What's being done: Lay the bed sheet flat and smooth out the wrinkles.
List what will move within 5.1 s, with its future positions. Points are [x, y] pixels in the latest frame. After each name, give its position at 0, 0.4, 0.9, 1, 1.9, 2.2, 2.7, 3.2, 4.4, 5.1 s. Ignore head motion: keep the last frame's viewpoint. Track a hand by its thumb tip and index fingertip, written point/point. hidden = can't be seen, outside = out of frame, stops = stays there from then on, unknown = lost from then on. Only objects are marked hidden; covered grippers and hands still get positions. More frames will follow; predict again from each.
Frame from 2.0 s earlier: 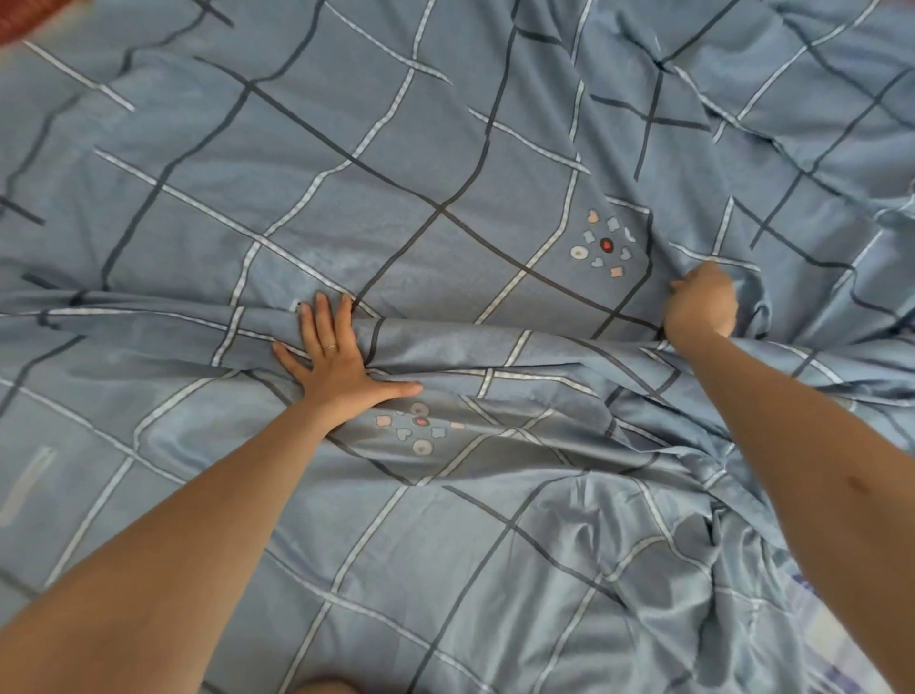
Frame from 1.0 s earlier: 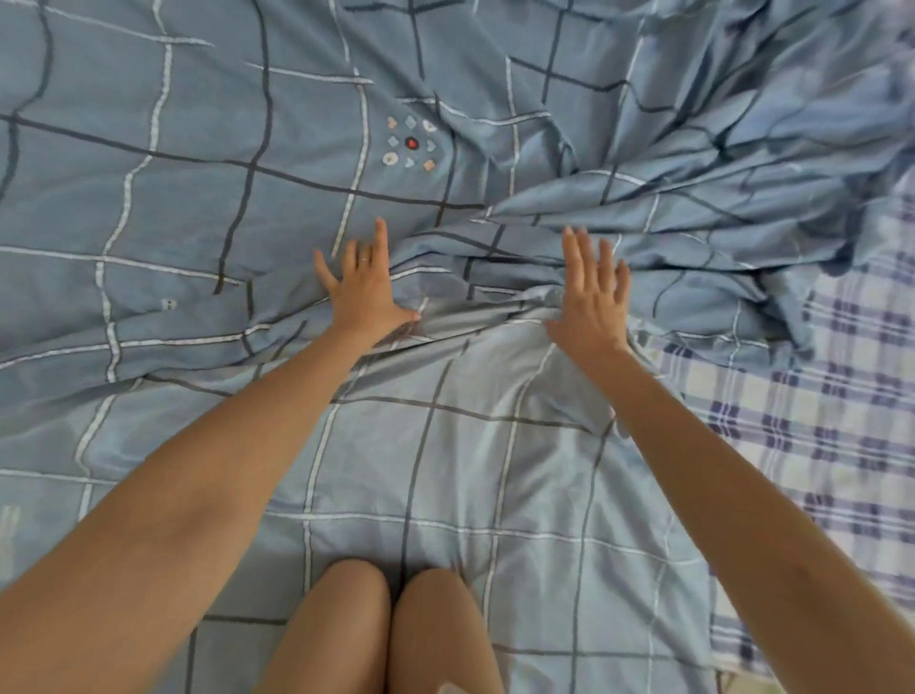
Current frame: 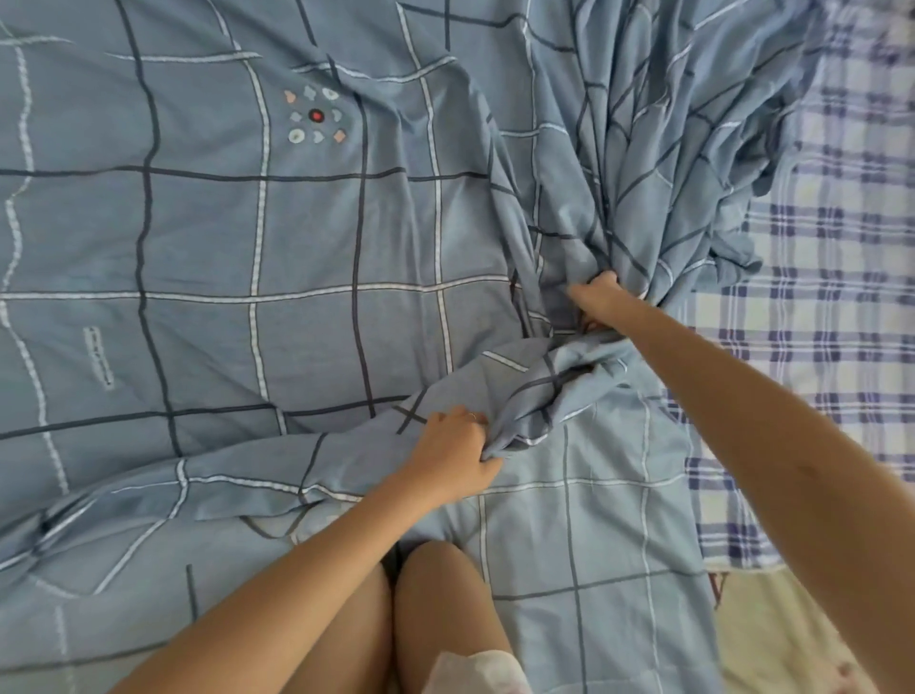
blue grid-patterned bed sheet: [386, 329] [385, 324] [403, 313] [402, 316] [401, 316] [408, 317] [404, 335] [349, 361] [55, 330] outside
left hand: [500, 449]/[486, 444] [496, 415]/[489, 391] [500, 401]/[496, 380] [498, 400]/[493, 384] [491, 420]/[489, 381] [490, 419]/[497, 380] [462, 439]/[453, 391] [325, 519]/[324, 471] outside outside
right hand: [563, 306]/[594, 290] [591, 292]/[555, 259] [693, 237]/[696, 204] [677, 243]/[677, 208] [620, 307]/[641, 290] [619, 306]/[614, 281] [527, 365]/[535, 322] [464, 398]/[441, 390] [27, 277]/outside outside

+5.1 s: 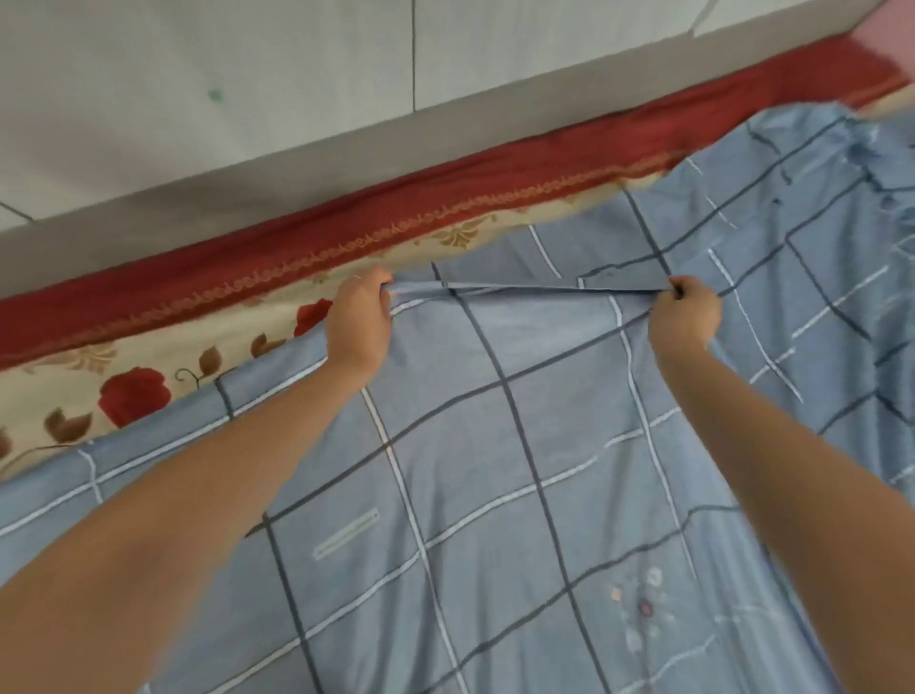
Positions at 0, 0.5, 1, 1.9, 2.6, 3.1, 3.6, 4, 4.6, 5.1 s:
blue grid-patterned bed sheet: [529, 458] [547, 397] [538, 386] [422, 439] [360, 471] [374, 474] [435, 454] [489, 474] [580, 584] [616, 655]
left hand: [375, 286]/[380, 284] [396, 280]/[390, 288] [397, 282]/[393, 283] [400, 285]/[392, 292] [210, 365]/[206, 381] [201, 366]/[196, 373] [364, 412]/[363, 362] [359, 415]/[361, 363] [424, 519]/[390, 467] outside/[596, 652]
right hand: [677, 297]/[672, 283] [614, 210]/[614, 213] [601, 201]/[606, 201] [465, 260]/[495, 218] [462, 257]/[491, 217] [461, 257]/[490, 217] [448, 252]/[488, 219] [374, 576]/[356, 517] outside/[466, 681] outside

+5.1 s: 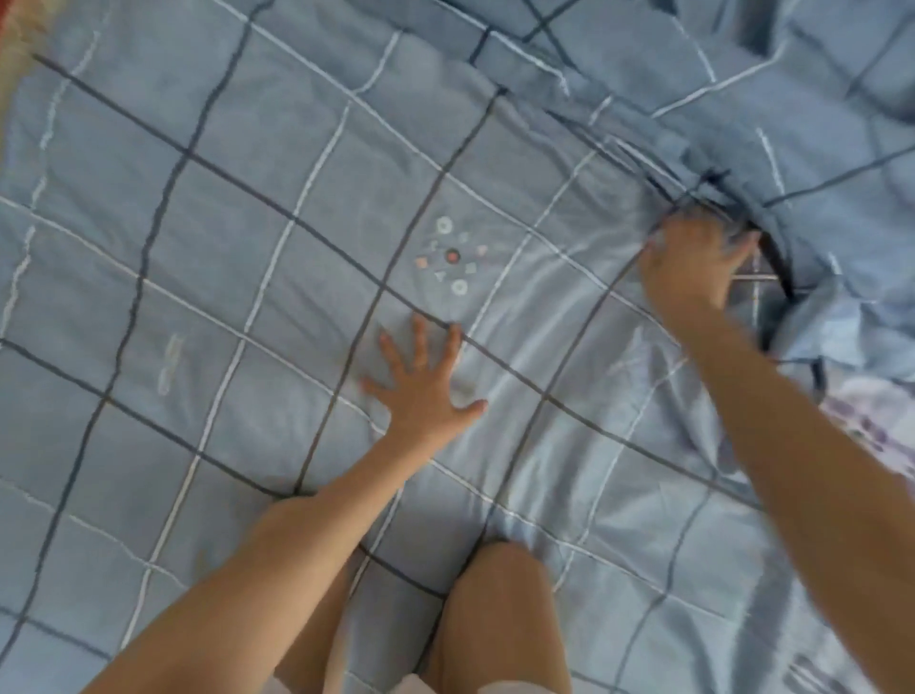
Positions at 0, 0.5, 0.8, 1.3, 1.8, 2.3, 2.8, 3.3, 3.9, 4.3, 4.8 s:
blue grid-patterned bed sheet: [472, 315] [569, 328] [615, 323] [681, 313] [707, 298] [679, 406] [690, 506] [716, 478] [739, 468] [734, 445] [778, 451]
left hand: [482, 397]/[447, 322] [579, 322]/[576, 244] [648, 427]/[615, 308] [687, 407]/[629, 272] [694, 404]/[638, 268] [672, 401]/[638, 286] [819, 450]/[867, 447] [886, 443]/[877, 439] [825, 488]/[828, 491] [810, 437]/[828, 441] outside
right hand: [653, 245]/[672, 226] [738, 394]/[749, 372] [664, 455]/[708, 414] [772, 388]/[826, 376] [803, 296]/[812, 283] [795, 603]/[865, 640] [835, 652]/[816, 641] [834, 647]/[812, 639] [746, 582]/[773, 603] [744, 577]/[773, 595] [741, 576]/[768, 592]

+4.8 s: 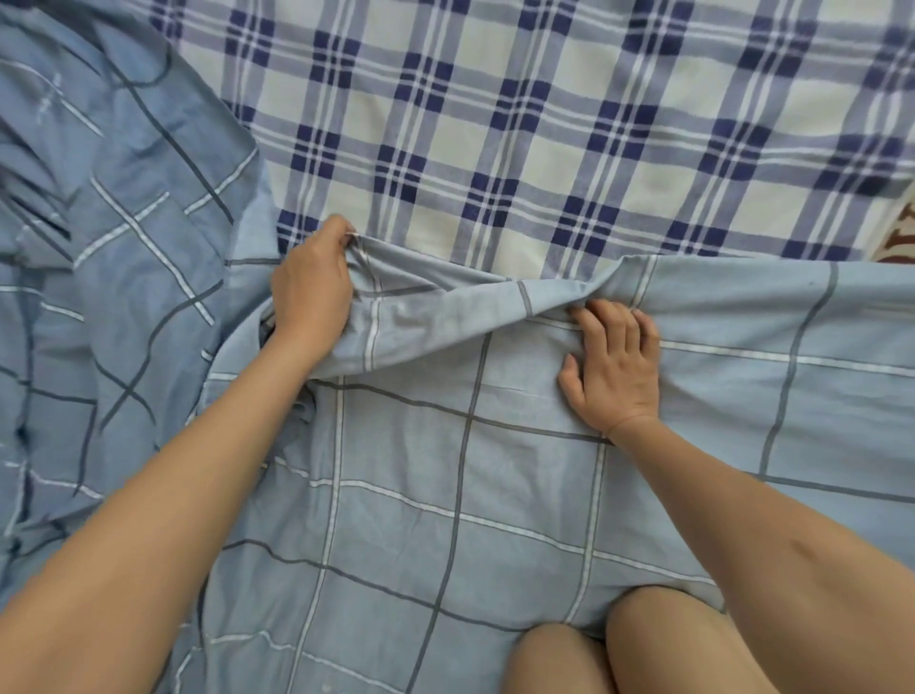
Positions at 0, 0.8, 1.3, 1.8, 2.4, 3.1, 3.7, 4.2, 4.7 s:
blue grid-patterned bed sheet: [386, 451] [416, 444] [493, 476] [560, 523] [589, 508] [603, 494] [625, 435] [624, 404] [628, 389]
left hand: [326, 236]/[342, 237] [320, 200]/[345, 211] [551, 328]/[552, 312] [556, 446]/[580, 457] [577, 428]/[568, 392] [581, 317]/[574, 322] [584, 174]/[577, 185] [562, 222]/[552, 195] [575, 176]/[531, 199]
right hand: [570, 353]/[584, 304] [594, 348]/[576, 357] [709, 330]/[703, 291] [800, 424]/[788, 397] [797, 395]/[812, 370] [801, 389]/[823, 374] [822, 223]/[819, 234] [809, 217]/[810, 227] [808, 218]/[819, 222]

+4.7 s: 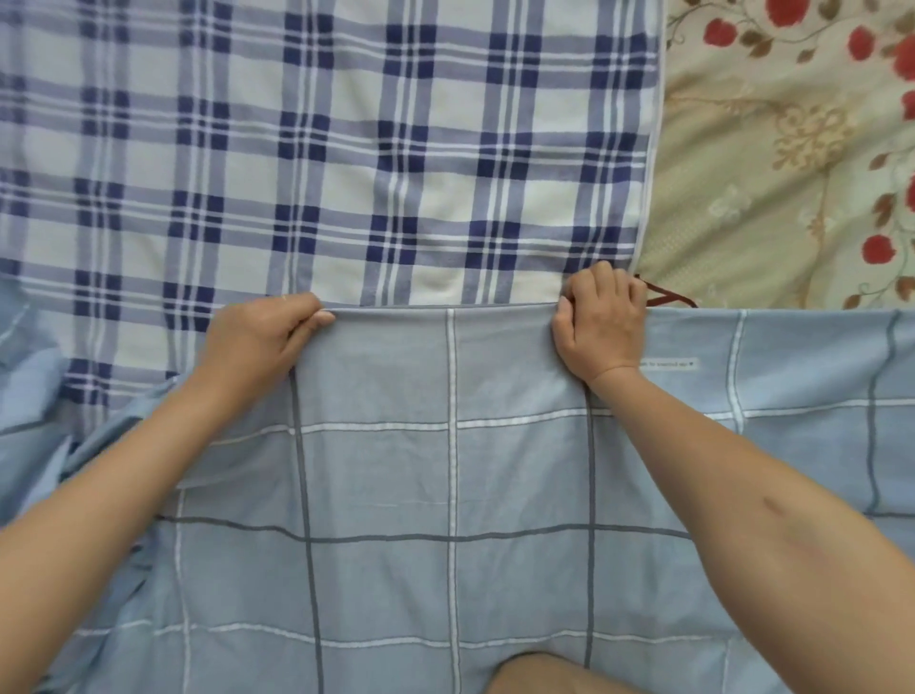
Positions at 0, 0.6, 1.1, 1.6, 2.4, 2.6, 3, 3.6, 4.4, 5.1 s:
blue grid-patterned bed sheet: [429, 494] [391, 503] [366, 498] [221, 591] outside outside outside outside outside outside
left hand: [328, 309]/[304, 328] [376, 449]/[408, 400] [336, 343]/[303, 284] [170, 682]/[118, 677] [154, 687]/outside outside outside outside outside outside
right hand: [566, 296]/[578, 296] [567, 281]/[579, 292] [570, 277]/[583, 291] [193, 487]/[235, 392] outside outside outside outside outside outside

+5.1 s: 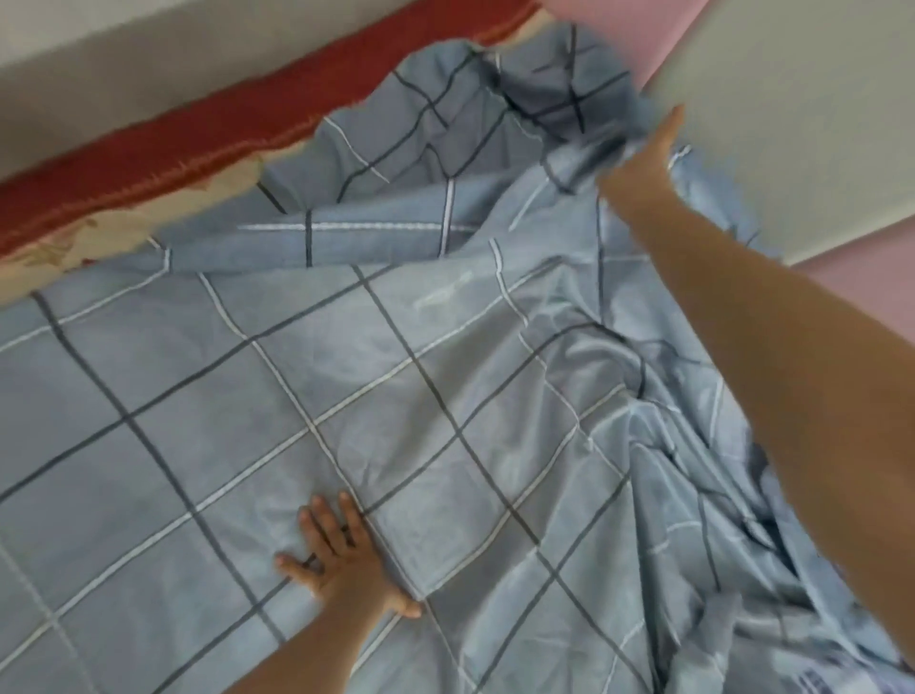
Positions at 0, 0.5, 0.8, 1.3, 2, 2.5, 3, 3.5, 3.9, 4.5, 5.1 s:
blue grid-patterned bed sheet: [429, 401] [383, 378] [358, 391] [391, 439] [419, 596] outside outside outside outside outside outside
left hand: [435, 600]/[315, 506] [425, 592]/[321, 497] [417, 591]/[318, 491] [431, 585]/[319, 486] [416, 575]/[326, 487] outside outside outside outside outside outside
right hand: [608, 164]/[674, 107] [437, 290]/[443, 263] [401, 234]/[414, 195] [488, 635]/[493, 581] [365, 650]/[395, 587] outside outside outside outside outside outside

